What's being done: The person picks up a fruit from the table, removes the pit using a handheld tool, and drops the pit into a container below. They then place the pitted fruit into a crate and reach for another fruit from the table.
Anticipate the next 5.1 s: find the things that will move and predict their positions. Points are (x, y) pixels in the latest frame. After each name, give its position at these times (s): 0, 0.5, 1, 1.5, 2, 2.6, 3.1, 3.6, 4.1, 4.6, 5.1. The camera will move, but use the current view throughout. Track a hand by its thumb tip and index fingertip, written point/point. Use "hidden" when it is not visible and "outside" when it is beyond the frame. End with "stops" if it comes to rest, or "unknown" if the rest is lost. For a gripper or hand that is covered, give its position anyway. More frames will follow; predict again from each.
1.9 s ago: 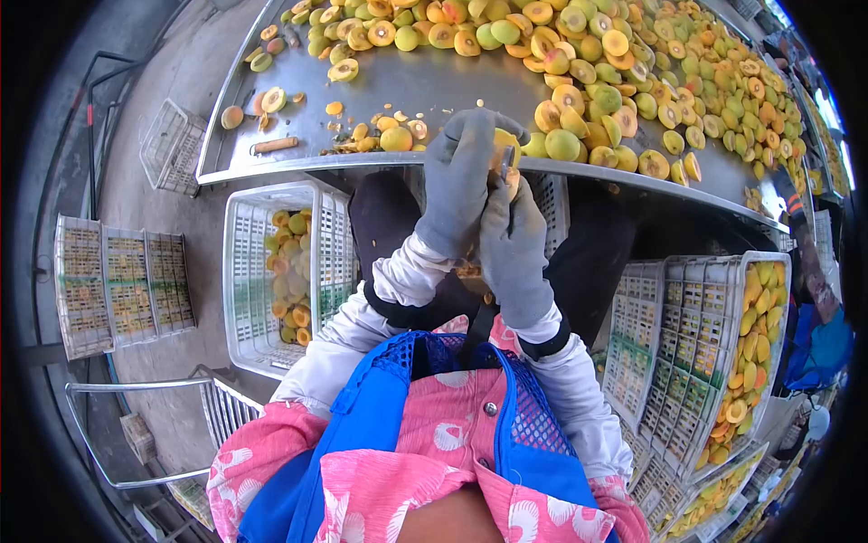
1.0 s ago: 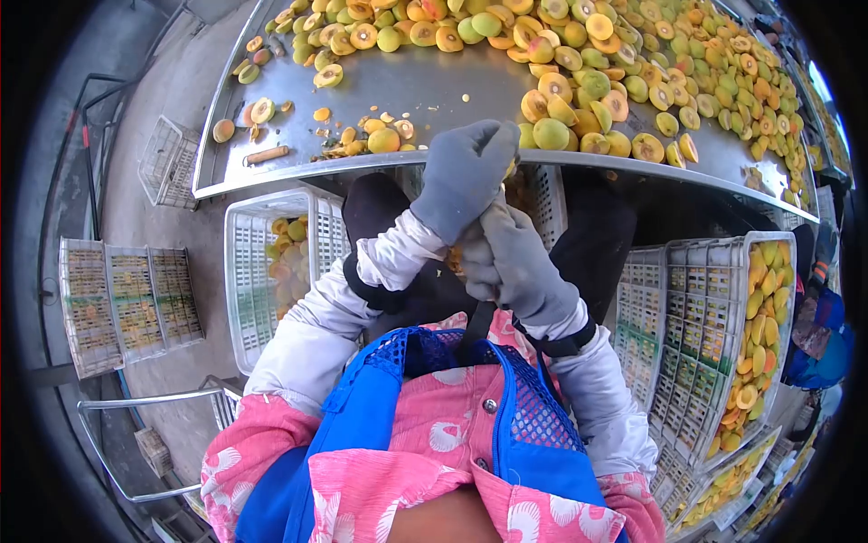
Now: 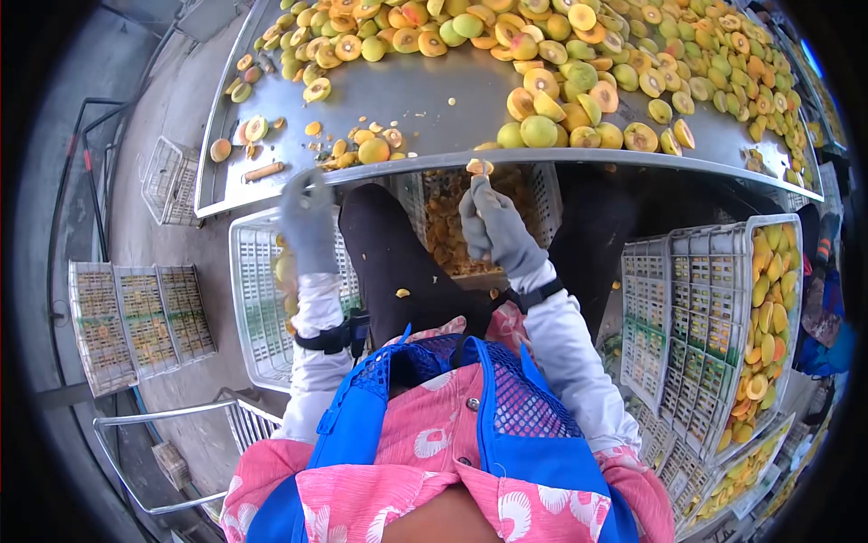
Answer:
metal loop pitting tool with wooden handle: (479, 178) (528, 213) (479, 183) (465, 207) (477, 203) (453, 222) (470, 209) (487, 198) (466, 154) (456, 207) (452, 221)
yellow-green peach half: (538, 132) (509, 120) (454, 159) (448, 183) (456, 175) (470, 192) hidden hidden hidden hidden hidden
orange peach half: (521, 103) (497, 89) (425, 83) (425, 83) (425, 83) (425, 83) (425, 83) (449, 69) (432, 138) (425, 184) (370, 221)
left hand: (321, 179)/(315, 171) (523, 133)/(517, 114) (412, 125)/(466, 128) (388, 144)/(469, 156) (451, 156)/(475, 145) (444, 150)/(487, 182) (314, 205)/(307, 200) (447, 78)/(428, 63) (447, 124)/(459, 114) (443, 139)/(458, 141) (359, 184)/(393, 180)
right hand: (477, 186)/(469, 217) (523, 214)/(510, 236) (463, 204)/(467, 212) (444, 227)/(458, 219) (452, 222)/(446, 216) (445, 212)/(454, 262) (465, 210)/(469, 241) (479, 201)/(478, 224) (449, 174)/(447, 181) (443, 205)/(437, 231) (456, 220)/(452, 263)

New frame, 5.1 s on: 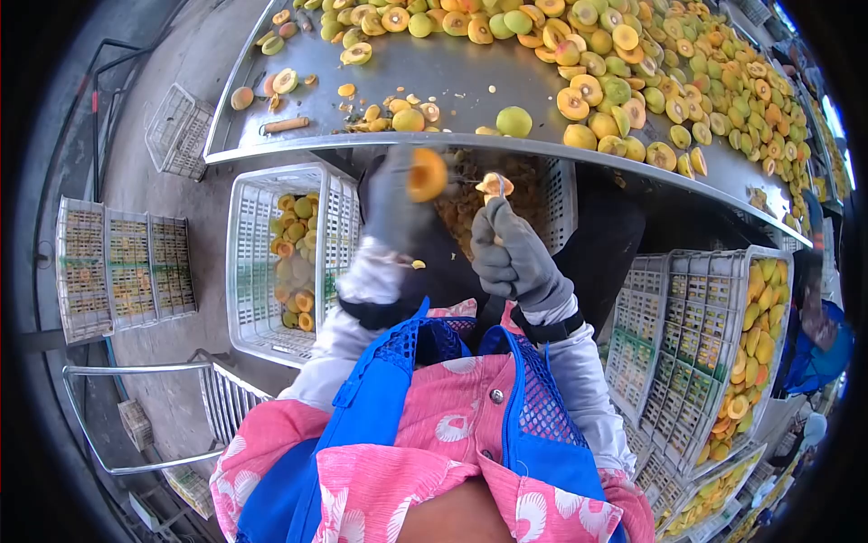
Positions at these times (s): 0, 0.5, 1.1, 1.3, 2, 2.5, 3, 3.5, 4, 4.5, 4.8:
metal loop pitting tool with wooden handle: (496, 194) (526, 183) (541, 145) (530, 151) (533, 183) (526, 188) (529, 196) (498, 200) (506, 191) (593, 169) (564, 137)
green-skinned peach half: (513, 122) (524, 117) (524, 99) (520, 129) (527, 154) (531, 162) (541, 172) (511, 180) hidden hidden hidden
orange-yellow peach half: (574, 103) (574, 103) (574, 103) (574, 103) (574, 103) (574, 103) (574, 103) (574, 103) (574, 103) (573, 106) (562, 116)
left hand: (403, 144)/(435, 148) (533, 130)/(528, 106) (533, 109)/(539, 87) (520, 107)/(534, 95) (537, 118)/(550, 128) (524, 125)/(544, 142) (548, 134)/(562, 149) (508, 146)/(533, 164) (386, 123)/(376, 109) (578, 98)/(566, 99) (565, 109)/(562, 102)
right hand: (501, 194)/(490, 236) (528, 184)/(516, 218) (529, 147)/(516, 172) (522, 157)/(508, 177) (521, 181)/(496, 205) (521, 184)/(501, 212) (531, 184)/(514, 238) (506, 194)/(492, 242) (516, 190)/(495, 228) (589, 173)/(577, 194) (554, 144)/(540, 155)

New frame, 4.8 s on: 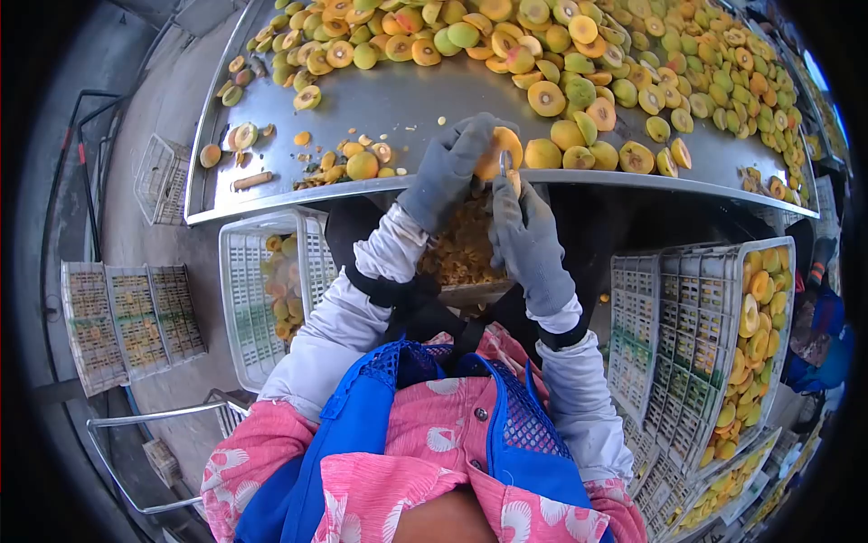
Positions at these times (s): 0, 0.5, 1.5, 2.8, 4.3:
metal loop pitting tool with wooden handle: (509, 172) (478, 207) (472, 221) (497, 223) (422, 237)
orange-yellow peach half: (499, 153) (445, 208) (473, 202) hidden hidden
orange peach half: (426, 52) (426, 52) (426, 52) (426, 52) (396, 217)
left hand: (501, 146)/(503, 132) (423, 178)/(457, 159) (464, 177)/(475, 180) (405, 95)/(396, 81) (362, 195)/(403, 181)
right hand: (496, 184)/(486, 195) (455, 221)/(448, 227) (462, 229)/(457, 260) (507, 218)/(487, 258) (404, 253)/(423, 248)

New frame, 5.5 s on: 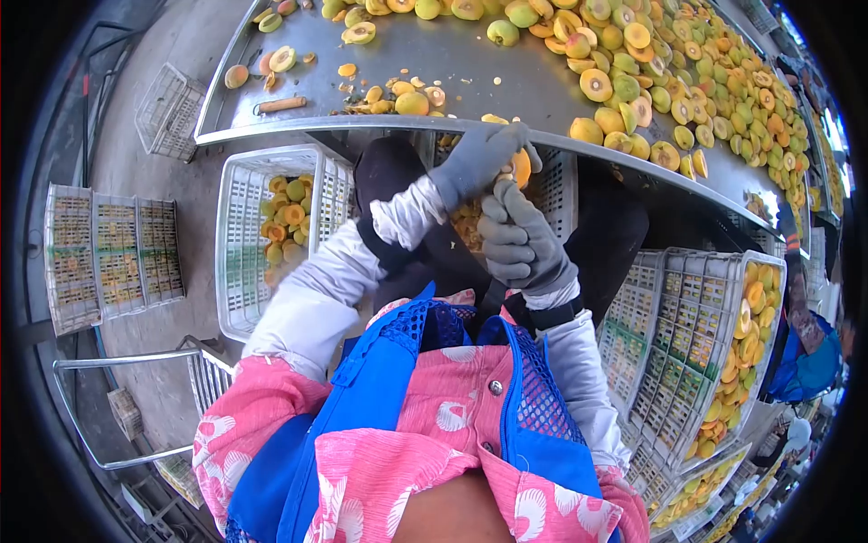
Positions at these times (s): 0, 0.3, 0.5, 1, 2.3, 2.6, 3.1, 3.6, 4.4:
metal loop pitting tool with wooden handle: (505, 179) (500, 183) (513, 174) (528, 177) (515, 156) (517, 156) (509, 178) (514, 194) (540, 151)
orange peach half: (519, 167) (394, 159) hidden hidden hidden hidden hidden hidden hidden
golden peach half: hidden hidden hidden outside (522, 121) (525, 132) (530, 161) hidden hidden
left hand: (521, 130)/(529, 161) (370, 136)/(397, 141) (282, 168)/(274, 168) (452, 11)/outside (507, 83)/(537, 97) (508, 84)/(547, 114) (534, 100)/(547, 155) (314, 138)/(309, 135) (527, 67)/(530, 44)
right hand: (506, 182)/(502, 217) (501, 191)/(495, 224) (506, 180)/(502, 208) (515, 185)/(514, 200) (500, 161)/(490, 171) (508, 163)/(493, 200) (520, 168)/(507, 223) (530, 190)/(507, 229) (538, 156)/(522, 182)

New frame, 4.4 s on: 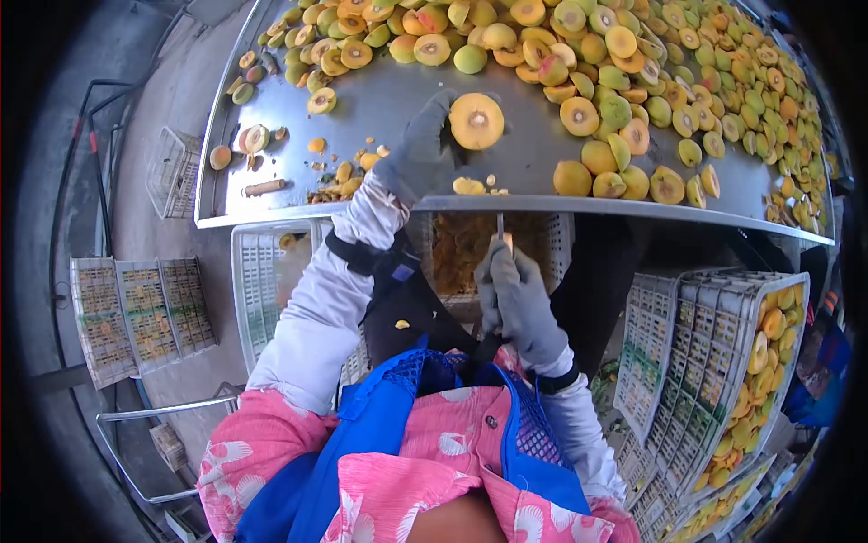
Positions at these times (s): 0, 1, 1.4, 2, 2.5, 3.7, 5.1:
metal loop pitting tool with wooden handle: (503, 236) (467, 301) (458, 301) (453, 326) (462, 324) (506, 243) (521, 285)
yellow peach half: (476, 121) (463, 264) (481, 266) (473, 293) (488, 288) hidden hidden
green-skinned peach half: (469, 58) (469, 58) (469, 58) (469, 58) (469, 58) (476, 58) (439, 284)
left hand: (480, 134)/(479, 102) (447, 232)/(479, 233) (467, 228)/(501, 245) (442, 254)/(506, 267) (471, 245)/(523, 266) (481, 77)/(470, 37) (405, 251)/(441, 249)
right hand: (500, 243)/(485, 275) (454, 303)/(450, 338) (464, 295)/(456, 351) (463, 321)/(457, 370) (470, 319)/(466, 367) (503, 252)/(492, 270) (503, 308)/(487, 318)

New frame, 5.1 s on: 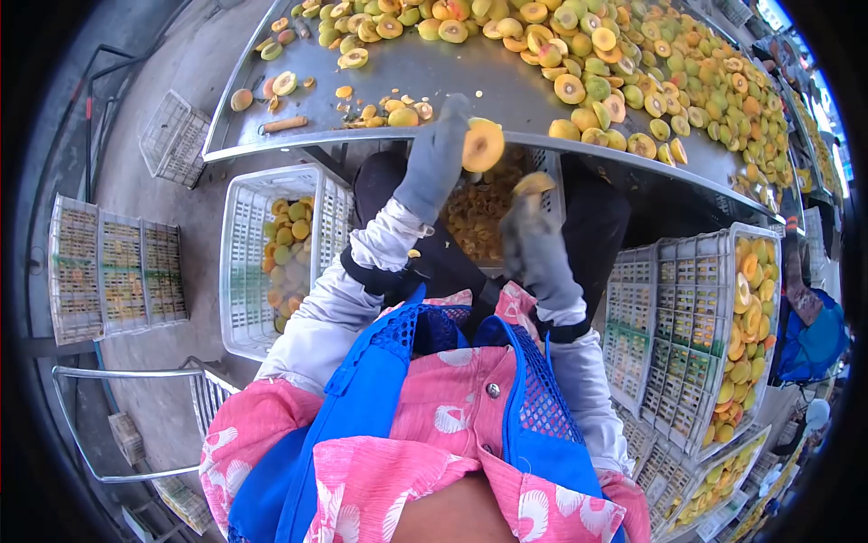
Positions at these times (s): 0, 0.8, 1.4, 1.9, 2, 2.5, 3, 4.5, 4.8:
metal loop pitting tool with wooden handle: (529, 198) (502, 190) (485, 194) (481, 183) (477, 184) (477, 191) (480, 190) (508, 151) (514, 152)
green-skinned peach half: (480, 144) (498, 167) (484, 159) (488, 163) (493, 168) (490, 177) hidden hidden hidden
yellow-green peach half: (453, 31) (453, 31) (453, 31) (453, 31) (453, 31) (453, 31) (453, 31) (493, 119) (501, 130)
left hand: (461, 107)/(477, 130) (488, 157)/(487, 119) (497, 148)/(497, 148) (486, 125)/(509, 144) (494, 135)/(510, 155) (465, 128)/(512, 164) (329, 168)/(312, 160) (511, 121)/(509, 91) (485, 99)/(513, 100)
right hand: (514, 217)/(497, 236) (484, 204)/(500, 206) (467, 196)/(472, 200) (477, 178)/(468, 224) (475, 186)/(473, 234) (484, 189)/(487, 236) (486, 191)/(483, 234) (505, 159)/(485, 183) (509, 157)/(484, 174)

